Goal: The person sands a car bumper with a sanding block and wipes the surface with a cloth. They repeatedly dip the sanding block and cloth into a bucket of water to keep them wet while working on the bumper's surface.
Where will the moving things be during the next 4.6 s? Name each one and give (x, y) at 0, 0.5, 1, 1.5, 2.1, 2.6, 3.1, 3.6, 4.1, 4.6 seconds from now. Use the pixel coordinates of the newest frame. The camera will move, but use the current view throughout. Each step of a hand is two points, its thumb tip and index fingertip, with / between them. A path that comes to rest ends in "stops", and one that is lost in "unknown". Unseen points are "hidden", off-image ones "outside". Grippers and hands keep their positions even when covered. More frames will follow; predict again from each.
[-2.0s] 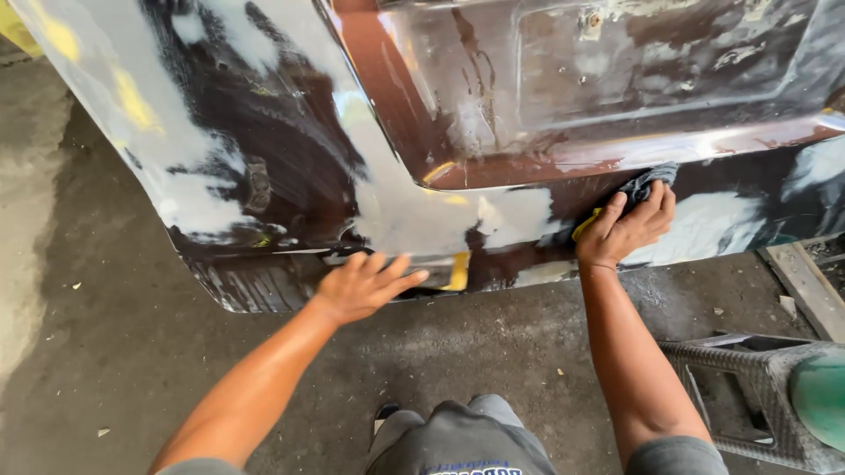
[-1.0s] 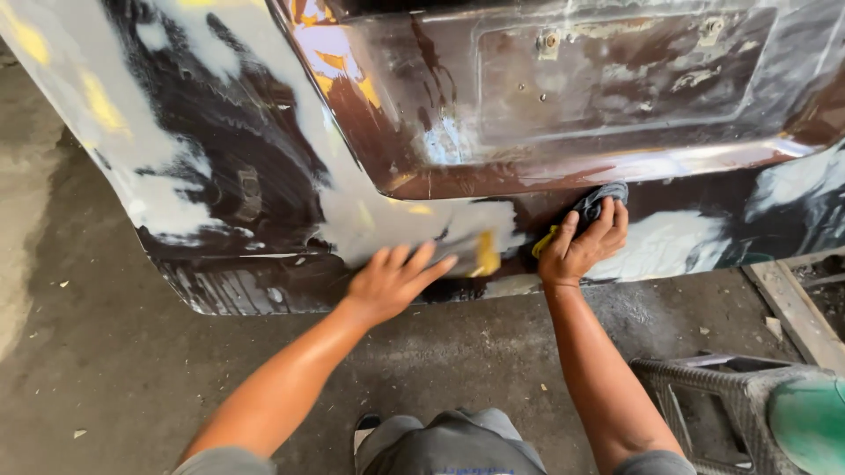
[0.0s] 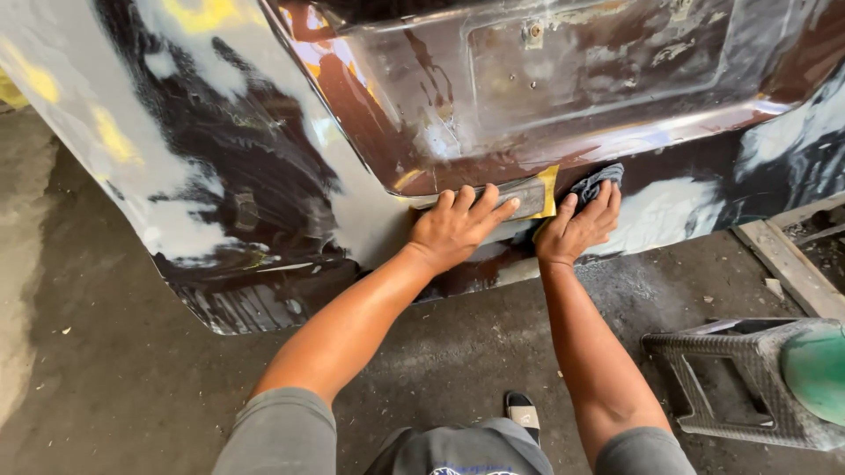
sanding block with yellow-backed sandpaper: (502, 202) (488, 212) (459, 250) (414, 279) (419, 288) (465, 240) (519, 199) (531, 199) (379, 243) (357, 210)
gray and yellow cloth: (588, 191) (583, 196) (568, 204) (586, 186) (587, 188) (580, 186) (608, 188) (616, 186) (438, 198) (474, 199)
left hand: (473, 221)/(509, 199) (459, 239)/(491, 217) (435, 260)/(468, 241) (394, 287)/(431, 271) (400, 295)/(435, 279) (437, 259)/(471, 237) (483, 227)/(519, 201) (503, 222)/(534, 199) (381, 271)/(373, 244) (369, 240)/(347, 209)
right hand: (571, 196)/(606, 182) (566, 199)/(604, 184) (549, 210)/(586, 195) (569, 189)/(607, 174) (571, 188)/(610, 173) (563, 193)/(602, 175) (592, 189)/(627, 173) (601, 187)/(638, 176) (432, 234)/(437, 208) (458, 224)/(462, 209)

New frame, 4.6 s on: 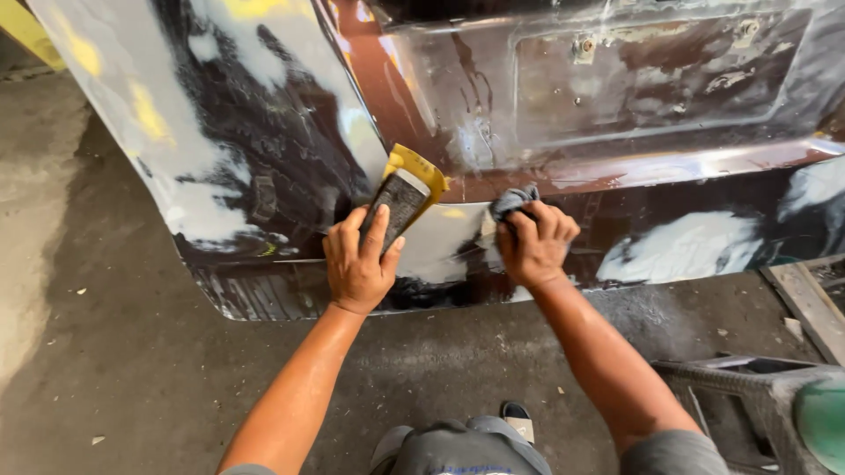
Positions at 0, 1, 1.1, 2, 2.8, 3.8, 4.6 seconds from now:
sanding block with yellow-backed sandpaper: (393, 208) (529, 232) (486, 275) (562, 211) (498, 271) (569, 209) (501, 285)
gray and yellow cloth: (510, 208) (647, 198) (653, 198) (654, 199) (652, 204) (661, 204) (620, 186)
left hand: (401, 239)/(383, 207) (501, 257)/(535, 234) (463, 285)/(497, 265) (530, 234)/(566, 212) (472, 283)/(507, 265) (532, 233)/(570, 208) (473, 300)/(508, 279)
right hand: (490, 232)/(497, 217) (629, 206)/(667, 189) (628, 203)/(666, 186) (630, 207)/(669, 191) (625, 212)/(666, 196) (619, 216)/(659, 202) (600, 201)/(611, 180)

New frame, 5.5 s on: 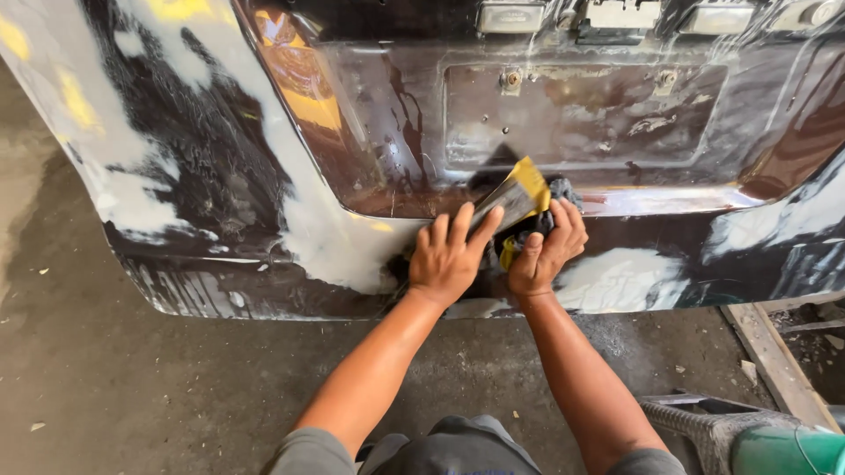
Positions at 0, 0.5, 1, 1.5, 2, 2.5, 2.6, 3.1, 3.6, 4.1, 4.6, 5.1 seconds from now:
sanding block with yellow-backed sandpaper: (499, 208) (463, 239) (430, 282) (407, 291) (407, 302) (435, 278) (412, 299) (433, 304) (434, 284) (310, 206) (410, 240) (571, 337)
gray and yellow cloth: (544, 211) (551, 212) (548, 216) (547, 215) (548, 219) (553, 218) (549, 217) (561, 216) (584, 215) (352, 276) (549, 272) (587, 351)
left hand: (465, 244)/(491, 214) (430, 266)/(457, 243) (395, 299)/(429, 282) (382, 304)/(413, 288) (380, 311)/(413, 294) (403, 292)/(435, 274) (389, 309)/(420, 294) (405, 312)/(439, 298) (398, 297)/(434, 280) (314, 243)/(292, 209) (402, 274)/(401, 235) (572, 333)/(590, 317)
right hand: (534, 235)/(554, 200) (531, 233)/(554, 201) (530, 231)/(553, 201) (530, 231)/(556, 203) (532, 232)/(557, 204) (535, 232)/(559, 204) (535, 231)/(560, 204) (544, 232)/(571, 206) (562, 225)/(593, 207) (313, 297)/(297, 273) (567, 257)/(590, 256) (636, 335)/(610, 334)

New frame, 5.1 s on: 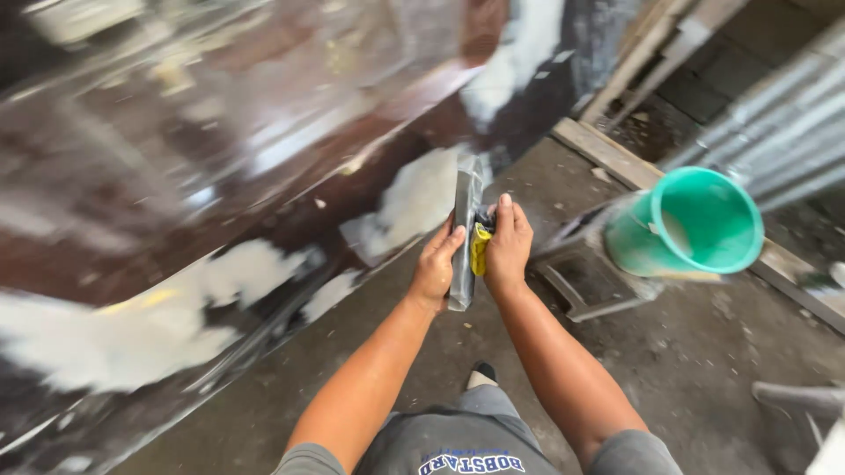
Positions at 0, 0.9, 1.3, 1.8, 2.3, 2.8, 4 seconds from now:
sanding block with yellow-backed sandpaper: (463, 235) (674, 220) (648, 222) (631, 238) (629, 238) (644, 240) (663, 163)
gray and yellow cloth: (483, 237) (700, 228) (709, 222) (650, 250) (665, 234) (669, 214) (675, 168)
left hand: (460, 231)/(469, 209) (675, 209)/(684, 210) (659, 211)/(657, 216) (641, 227)/(625, 232) (639, 227)/(627, 233) (648, 228)/(651, 240) (660, 174)/(664, 166)
right hand: (509, 200)/(492, 213) (712, 223)/(729, 218) (714, 219)/(725, 228) (632, 259)/(643, 249) (664, 240)/(663, 248) (679, 205)/(684, 214) (677, 165)/(681, 161)

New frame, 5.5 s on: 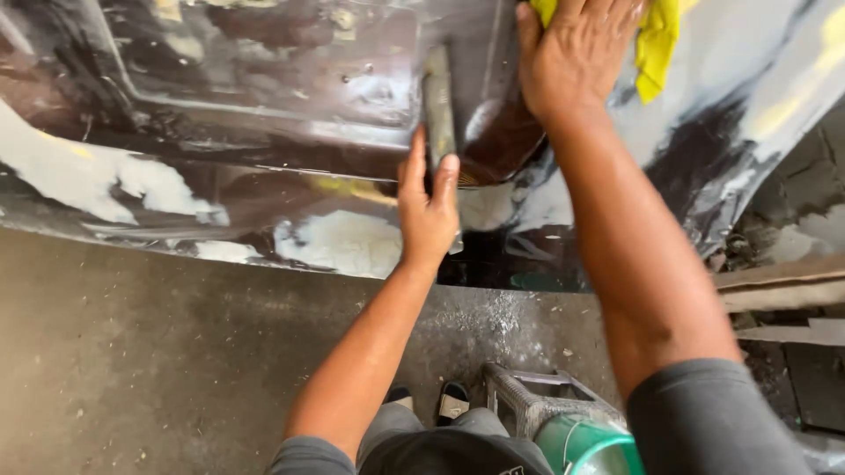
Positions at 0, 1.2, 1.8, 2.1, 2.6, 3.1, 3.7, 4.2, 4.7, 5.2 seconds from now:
sanding block with yellow-backed sandpaper: (441, 139) (233, 109) (350, 126) (355, 144) (358, 139) (363, 158) (326, 163) (306, 171) (294, 172) (270, 95)
gray and yellow cloth: hidden (439, 41) outside outside outside (409, 66) (339, 51) (354, 71) (317, 58) (381, 93)
left hand: (452, 162)/(420, 127) (255, 147)/(219, 112) (323, 148)/(354, 127) (345, 167)/(370, 150) (337, 160)/(365, 139) (332, 169)/(368, 154) (312, 184)/(329, 157) (293, 197)/(308, 169) (280, 200)/(296, 168) (261, 136)/(256, 95)

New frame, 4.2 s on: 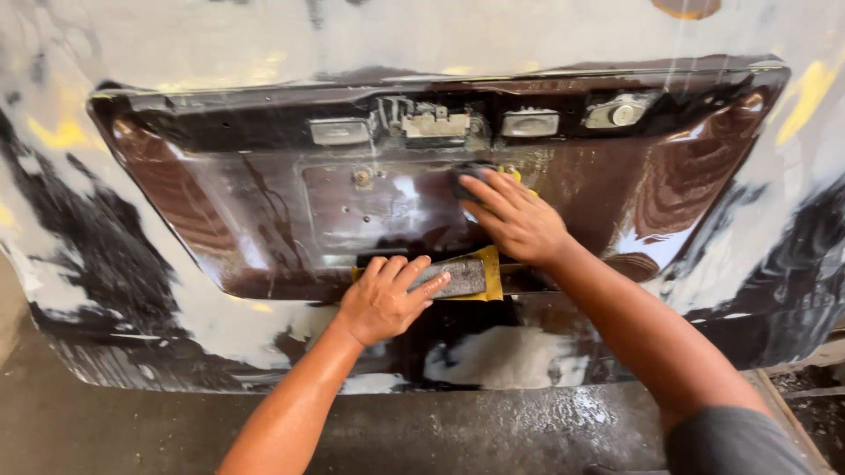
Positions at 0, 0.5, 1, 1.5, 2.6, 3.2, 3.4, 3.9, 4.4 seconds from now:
sanding block with yellow-backed sandpaper: (442, 277) (429, 279) (411, 213) (526, 247) (575, 234) (691, 193) (696, 181) (685, 182) (703, 182)
gray and yellow cloth: (481, 182) (449, 176) (505, 198) (734, 153) (733, 165) (752, 182) (737, 189) (737, 188) (659, 182)
left hand: (428, 302)/(447, 276) (415, 306)/(434, 276) (398, 249)/(404, 216) (495, 259)/(535, 240) (552, 253)/(587, 229) (673, 242)/(688, 194) (687, 221)/(698, 170) (677, 228)/(680, 175) (625, 226)/(607, 178)
right hand: (489, 223)/(468, 198) (466, 216)/(448, 192) (463, 239)/(489, 202) (685, 198)/(684, 168) (703, 192)/(712, 169) (756, 197)/(766, 180) (761, 200)/(763, 181) (751, 193)/(759, 177) (640, 197)/(670, 168)

